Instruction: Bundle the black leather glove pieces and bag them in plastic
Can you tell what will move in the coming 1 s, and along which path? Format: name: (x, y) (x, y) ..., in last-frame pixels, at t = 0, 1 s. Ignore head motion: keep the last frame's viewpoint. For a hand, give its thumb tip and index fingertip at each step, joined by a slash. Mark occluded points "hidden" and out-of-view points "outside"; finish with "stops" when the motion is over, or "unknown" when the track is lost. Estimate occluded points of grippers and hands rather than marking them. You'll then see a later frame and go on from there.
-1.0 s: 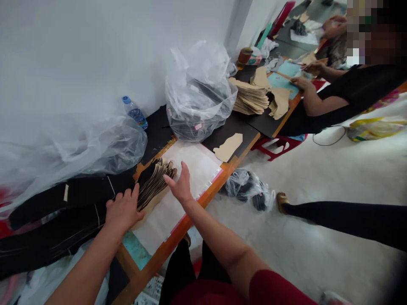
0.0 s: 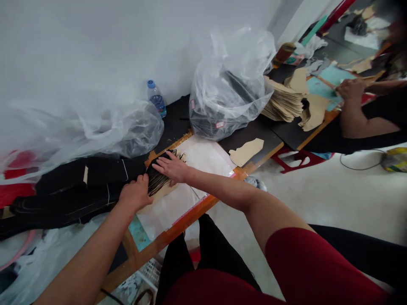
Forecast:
stack of black and tan leather pieces: (159, 175) (169, 174)
left hand: (150, 196)/(145, 179) (162, 194)/(154, 171)
right hand: (169, 182)/(153, 166) (184, 156)/(180, 150)

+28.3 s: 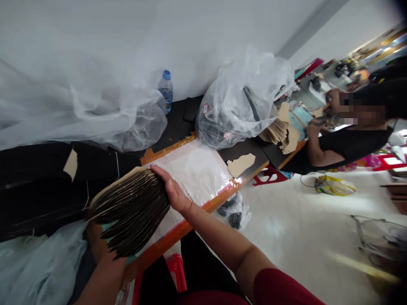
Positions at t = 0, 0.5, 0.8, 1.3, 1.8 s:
stack of black and tan leather pieces: (132, 208) (141, 209) (149, 195) (157, 198) (155, 199)
right hand: (167, 183)/(149, 168) (172, 176)/(154, 177) (175, 171)/(154, 173) (163, 202)/(161, 186) (166, 196)/(156, 188)

